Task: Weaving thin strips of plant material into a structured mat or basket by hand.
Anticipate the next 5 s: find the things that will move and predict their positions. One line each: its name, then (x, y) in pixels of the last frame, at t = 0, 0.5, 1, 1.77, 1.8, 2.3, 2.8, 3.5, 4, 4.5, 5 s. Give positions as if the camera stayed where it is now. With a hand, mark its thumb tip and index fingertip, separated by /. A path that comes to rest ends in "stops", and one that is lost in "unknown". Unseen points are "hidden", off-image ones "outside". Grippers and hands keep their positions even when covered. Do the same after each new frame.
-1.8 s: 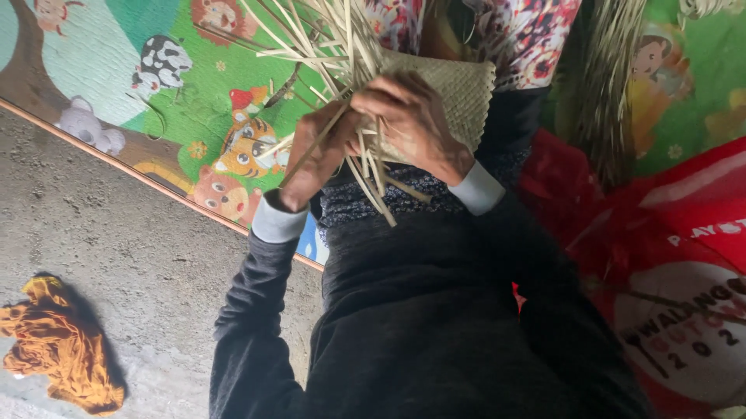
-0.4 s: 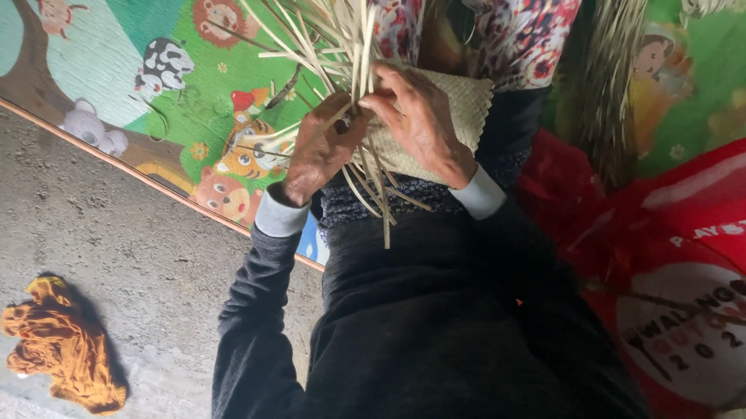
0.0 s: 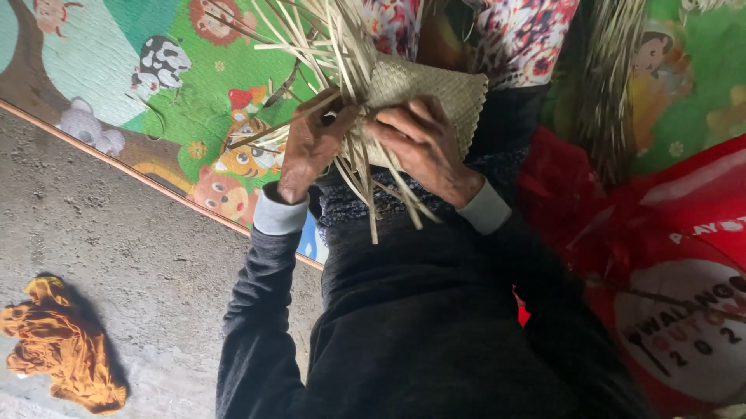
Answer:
partly woven straw basket: (408, 102) (416, 108) (406, 118) (407, 116) (407, 116) (401, 101) (402, 54) (408, 48) (399, 48) (377, 21) (392, 35)
left hand: (358, 105)/(364, 102) (372, 117)/(368, 112) (363, 114)/(363, 105) (361, 116)/(361, 114) (362, 116)/(362, 113) (356, 98)/(362, 112) (356, 76)/(346, 101) (382, 75)/(375, 89) (361, 64)/(361, 102) (352, 45)/(339, 75) (365, 56)/(361, 74)
right hand: (374, 127)/(364, 126) (360, 86)/(357, 84) (368, 91)/(367, 92) (373, 105)/(369, 101) (367, 103)/(367, 103) (369, 132)/(364, 132) (382, 129)/(374, 117) (380, 117)/(372, 119) (377, 119)/(380, 122) (429, 95)/(420, 83) (392, 89)/(400, 92)

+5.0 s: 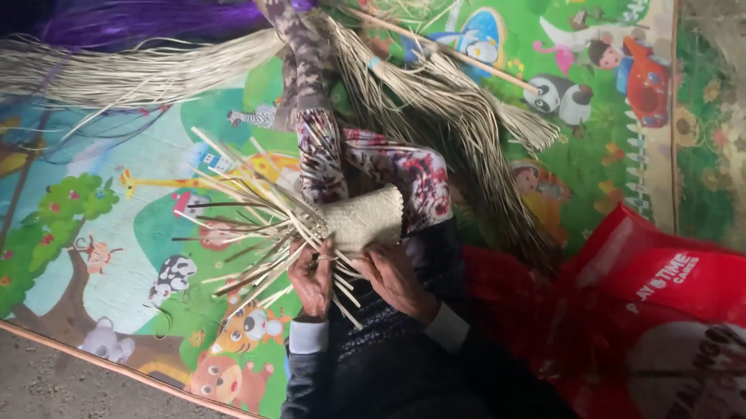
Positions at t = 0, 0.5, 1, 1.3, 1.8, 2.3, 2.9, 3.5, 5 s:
partly woven straw basket: (350, 223) (367, 219) (375, 231) (368, 234) (367, 238) (364, 233) stops
left hand: (333, 238)/(332, 249) (349, 241)/(343, 251) (347, 250)/(346, 254) (343, 252)/(343, 256) (341, 261)/(338, 257) (340, 260)/(335, 252) (341, 258)/(332, 247) (331, 252)/(329, 256) (320, 261)/(325, 260)
right hand: (355, 256)/(362, 257) (347, 265)/(345, 266) (355, 270)/(354, 274) (351, 275)/(360, 270) (341, 251)/(347, 215) (345, 250)/(343, 225) (346, 250)/(337, 246) (321, 289)/(313, 283) (354, 250)/(345, 243)

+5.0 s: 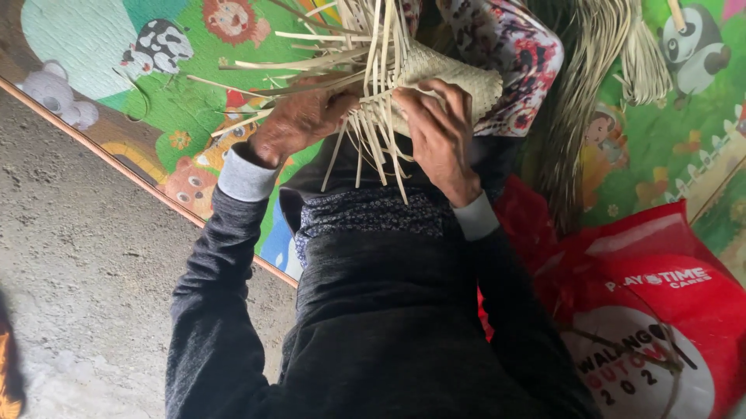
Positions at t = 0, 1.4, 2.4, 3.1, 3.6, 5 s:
partly woven straw basket: (429, 87) (433, 92) (431, 91) (434, 105) (433, 106) (432, 114)
left hand: (356, 102)/(362, 104) (364, 126)/(369, 112) (369, 129)/(375, 118) (365, 112)/(373, 113) (371, 115)/(375, 122) (375, 128)/(374, 114)
right hand: (401, 106)/(396, 92) (368, 112)/(372, 102) (380, 115)/(370, 114) (377, 106)/(376, 107) (384, 116)/(372, 109) (382, 101)/(379, 90)

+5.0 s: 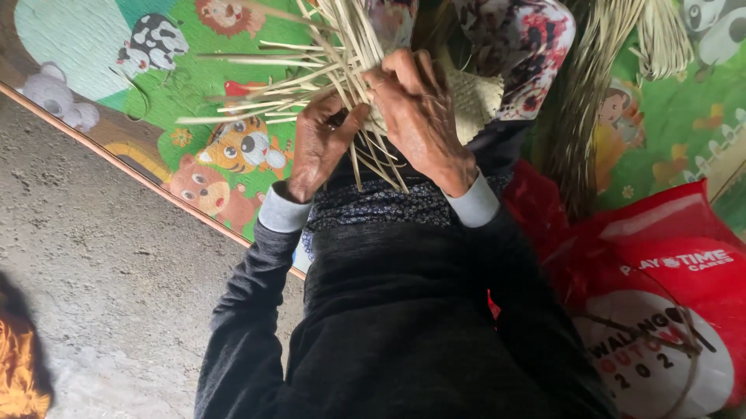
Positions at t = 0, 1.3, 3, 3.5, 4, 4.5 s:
partly woven straw basket: (425, 95) (409, 91) (416, 98) (418, 84) (421, 88) (413, 91)
left hand: (366, 114)/(364, 99) (366, 98)/(364, 110) (356, 124)/(348, 112) (350, 124)/(349, 109) (361, 123)/(357, 118) (358, 124)/(352, 127)
right hand: (371, 85)/(368, 73) (377, 125)/(367, 127) (336, 168)/(333, 164) (392, 125)/(387, 110) (368, 105)/(364, 106) (361, 112)/(373, 111)

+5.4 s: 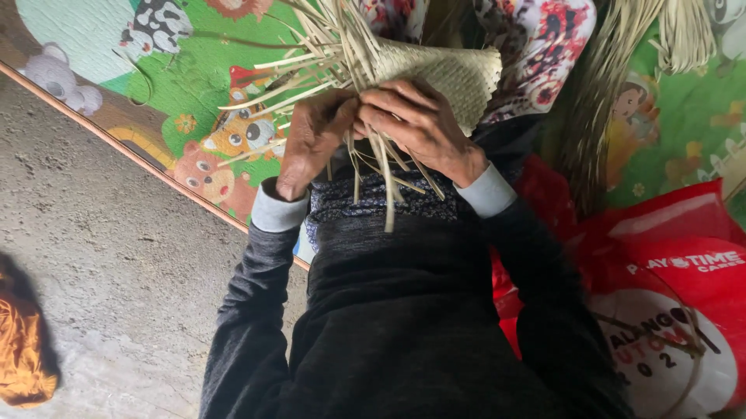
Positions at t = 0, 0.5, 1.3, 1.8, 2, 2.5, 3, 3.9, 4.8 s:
partly woven straw basket: (420, 84) (421, 86) (422, 94) (423, 97) (424, 93) (424, 94) (418, 93) (432, 66) (430, 76)
left hand: (359, 104)/(367, 109) (364, 117)/(366, 103) (373, 117)/(374, 110) (375, 110)/(366, 109) (381, 115)/(373, 83) (379, 118)/(371, 121) (378, 110)/(372, 122) (389, 97)/(371, 69) (387, 78)/(376, 74)
right hand: (370, 114)/(364, 109) (366, 104)/(367, 102) (370, 97)/(369, 90) (380, 91)/(373, 90) (376, 81)/(380, 82) (375, 107)/(382, 106) (388, 129)/(375, 126) (395, 83)/(384, 74) (397, 71)/(392, 56)

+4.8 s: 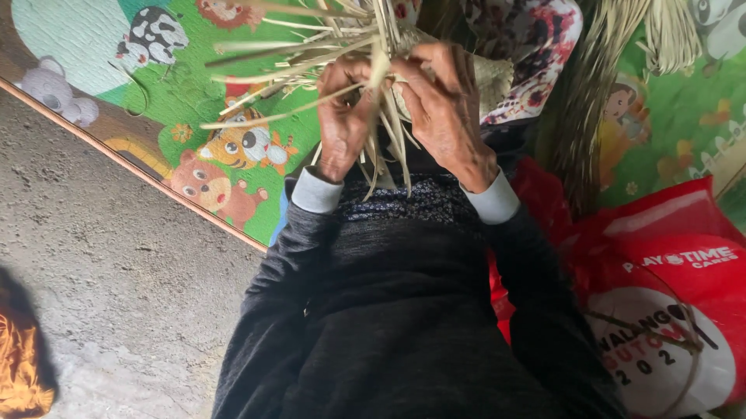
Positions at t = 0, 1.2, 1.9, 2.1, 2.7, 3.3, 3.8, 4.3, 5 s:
partly woven straw basket: (429, 84) (431, 85) (430, 75) (430, 75) (433, 80) (428, 87) (427, 85) (428, 96) (422, 100)
left hand: (387, 86)/(377, 82) (368, 75)/(348, 35) (349, 117)/(338, 100) (362, 92)/(361, 98) (365, 103)/(365, 98) (366, 102)/(370, 96) (369, 112)/(375, 104) (369, 110)/(371, 109) (376, 117)/(376, 115)
right hand: (397, 78)/(392, 64) (388, 84)/(382, 65) (388, 86)/(379, 68) (384, 85)/(376, 69) (372, 90)/(365, 87) (372, 93)/(370, 89) (371, 95)/(367, 91) (364, 91)/(369, 81) (374, 92)/(378, 79)

